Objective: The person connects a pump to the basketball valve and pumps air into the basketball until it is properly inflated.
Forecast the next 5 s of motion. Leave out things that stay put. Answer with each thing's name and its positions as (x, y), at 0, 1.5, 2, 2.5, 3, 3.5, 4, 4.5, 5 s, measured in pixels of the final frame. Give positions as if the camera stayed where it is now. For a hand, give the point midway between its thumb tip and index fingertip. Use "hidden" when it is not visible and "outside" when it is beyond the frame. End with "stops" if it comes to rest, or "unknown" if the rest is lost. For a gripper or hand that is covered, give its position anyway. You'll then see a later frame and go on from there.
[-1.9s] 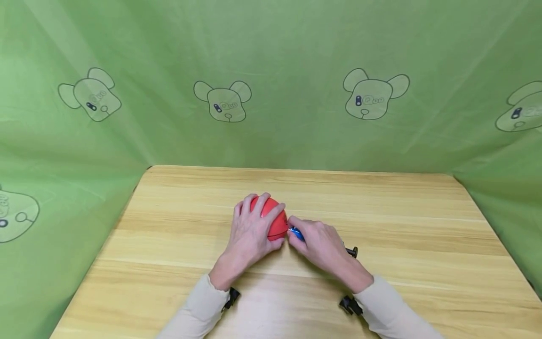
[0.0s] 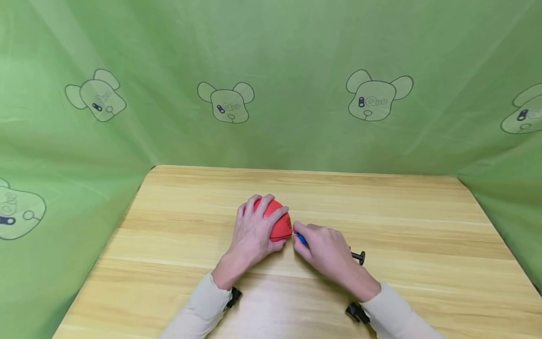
blue hand pump with black handle: (322, 246) (325, 250) (326, 251) (327, 254) (328, 255) (330, 254) (367, 266) (348, 250) (348, 245)
right hand: (310, 237) (314, 240) (313, 240) (316, 242) (316, 244) (317, 244) (354, 251) (342, 233) (346, 230)

